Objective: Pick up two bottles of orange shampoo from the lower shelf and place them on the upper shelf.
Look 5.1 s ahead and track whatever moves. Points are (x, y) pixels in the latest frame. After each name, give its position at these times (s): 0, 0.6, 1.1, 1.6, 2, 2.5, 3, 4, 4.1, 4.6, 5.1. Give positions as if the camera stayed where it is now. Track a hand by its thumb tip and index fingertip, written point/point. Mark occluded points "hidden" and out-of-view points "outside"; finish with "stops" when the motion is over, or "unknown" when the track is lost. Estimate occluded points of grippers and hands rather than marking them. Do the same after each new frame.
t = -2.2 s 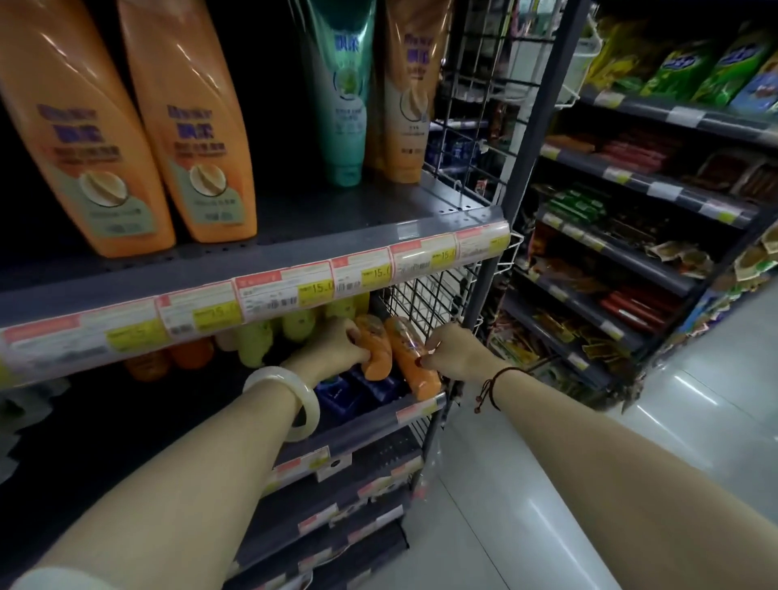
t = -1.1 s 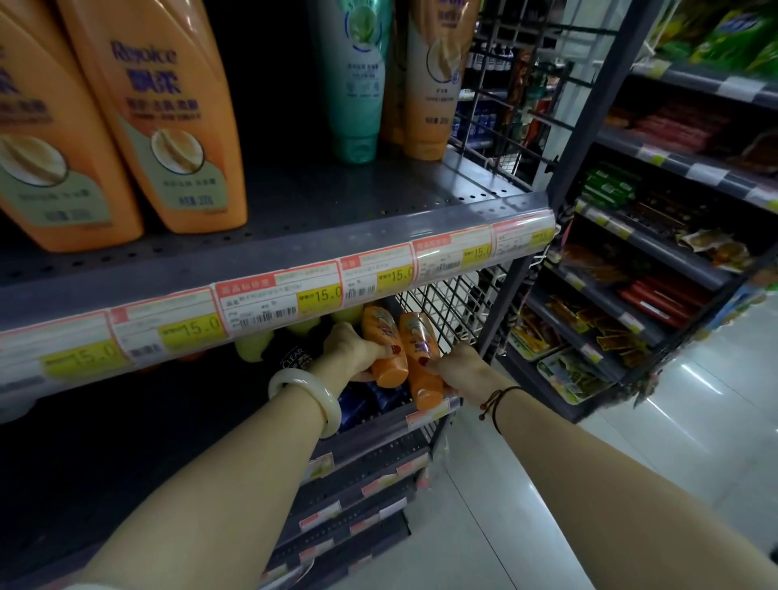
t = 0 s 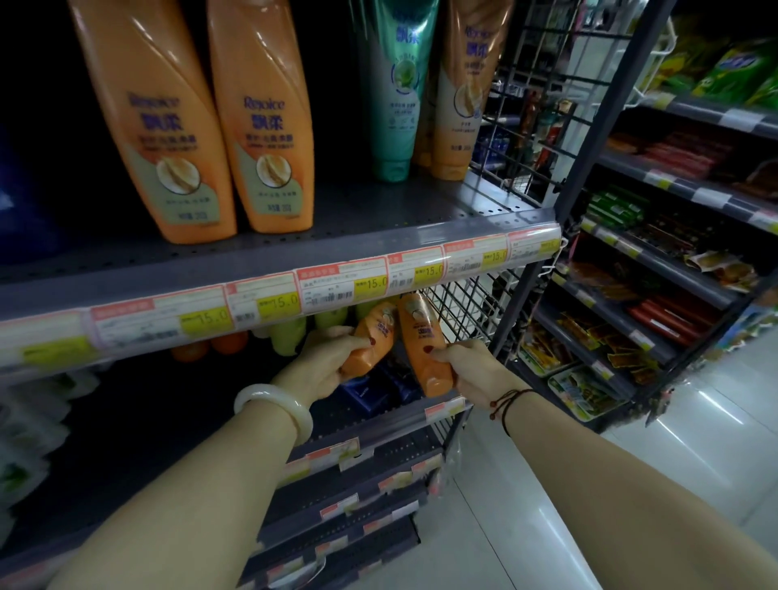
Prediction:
orange Rejoice shampoo bottle: (371, 339) (258, 394) (174, 459) (173, 483) (151, 529) (100, 279) (119, 86) (169, 131) (172, 132) (156, 125) (147, 121)
orange Rejoice shampoo bottle: (424, 344) (354, 386) (304, 429) (287, 443) (268, 464) (268, 232) (270, 89) (274, 129) (278, 129) (271, 126) (264, 118)
left hand: (375, 341)/(368, 329) (249, 401)/(243, 374) (158, 484)/(153, 444) (133, 438)/(137, 423) (146, 471)/(140, 444) (12, 88)/(86, 98) outside (179, 198)/(151, 156) (186, 195)/(153, 154) (164, 187)/(110, 167) (256, 278)/(242, 242)
right hand: (419, 353)/(436, 351) (364, 392)/(371, 375) (317, 449)/(327, 429) (298, 422)/(312, 406) (273, 421)/(277, 400) (242, 139)/(241, 104) outside (267, 183)/(281, 158) (269, 179)/(281, 159) (295, 188)/(326, 177) (310, 306)/(333, 277)

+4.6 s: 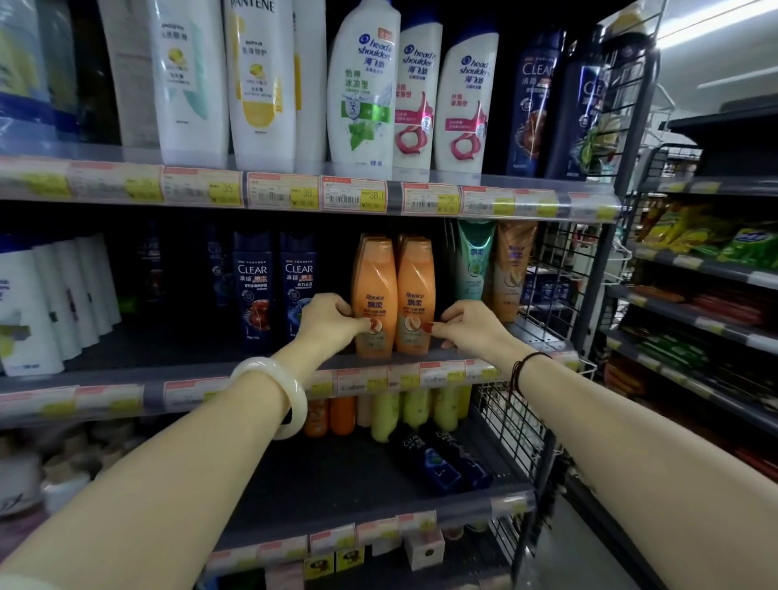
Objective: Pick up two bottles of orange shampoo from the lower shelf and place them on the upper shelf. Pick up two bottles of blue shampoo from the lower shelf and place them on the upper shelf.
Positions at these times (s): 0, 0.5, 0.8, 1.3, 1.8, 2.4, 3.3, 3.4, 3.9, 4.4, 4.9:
dark blue Clear shampoo bottle with blue-green emblem: (427, 460) (427, 460) (427, 460) (427, 460) (427, 460) (429, 461) (418, 457) (414, 458) (382, 478) (334, 456) (281, 354)
dark blue Clear shampoo bottle with red emblem: (461, 456) (461, 456) (461, 456) (461, 456) (461, 456) (457, 457) (449, 462) (443, 462) (419, 476) (380, 457) (333, 355)
left hand: (378, 323)/(358, 314) (413, 361)/(406, 346) (420, 436)/(417, 420) (429, 500)/(422, 484) (435, 477)/(429, 469) (441, 461)/(426, 459) (431, 472)/(416, 457) (424, 475)/(410, 454) (390, 501)/(384, 464) (335, 491)/(338, 432) (284, 383)/(284, 331)
right hand: (425, 325)/(437, 320) (433, 377)/(441, 367) (452, 445)/(459, 442) (469, 493)/(478, 495) (467, 472)/(477, 472) (468, 462)/(477, 468) (449, 475)/(459, 469) (442, 483)/(452, 479) (421, 523)/(408, 486) (371, 502)/(366, 445) (321, 394)/(321, 346)

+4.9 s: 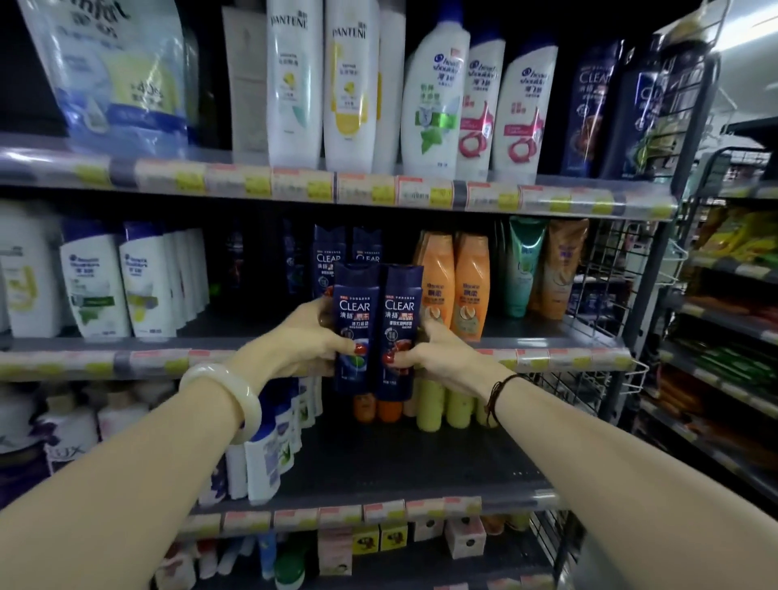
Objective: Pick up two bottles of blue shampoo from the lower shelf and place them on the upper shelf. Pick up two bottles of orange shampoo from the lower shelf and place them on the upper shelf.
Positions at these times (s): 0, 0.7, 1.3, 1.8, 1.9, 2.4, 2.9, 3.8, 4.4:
dark blue Clear shampoo bottle with blue-green emblem: (355, 328) (334, 273) (333, 279) (332, 279) (333, 279) (331, 280) (332, 279) (332, 278) (336, 271)
dark blue Clear shampoo bottle with red emblem: (399, 332) (383, 277) (374, 279) (375, 277) (375, 278) (373, 277) (372, 276) (372, 275) (380, 264)
left hand: (359, 352)/(358, 309) (343, 295)/(336, 269) (336, 318)/(316, 273) (332, 322)/(319, 268) (332, 322)/(319, 268) (331, 324)/(317, 271) (333, 321)/(313, 270) (323, 333)/(316, 316) (398, 331)/(396, 307)
right hand: (390, 365)/(388, 325) (369, 308)/(381, 266) (366, 323)/(380, 288) (368, 327)/(369, 289) (368, 328)/(368, 293) (370, 324)/(373, 297) (368, 324)/(370, 295) (375, 324)/(380, 306) (439, 333)/(437, 315)

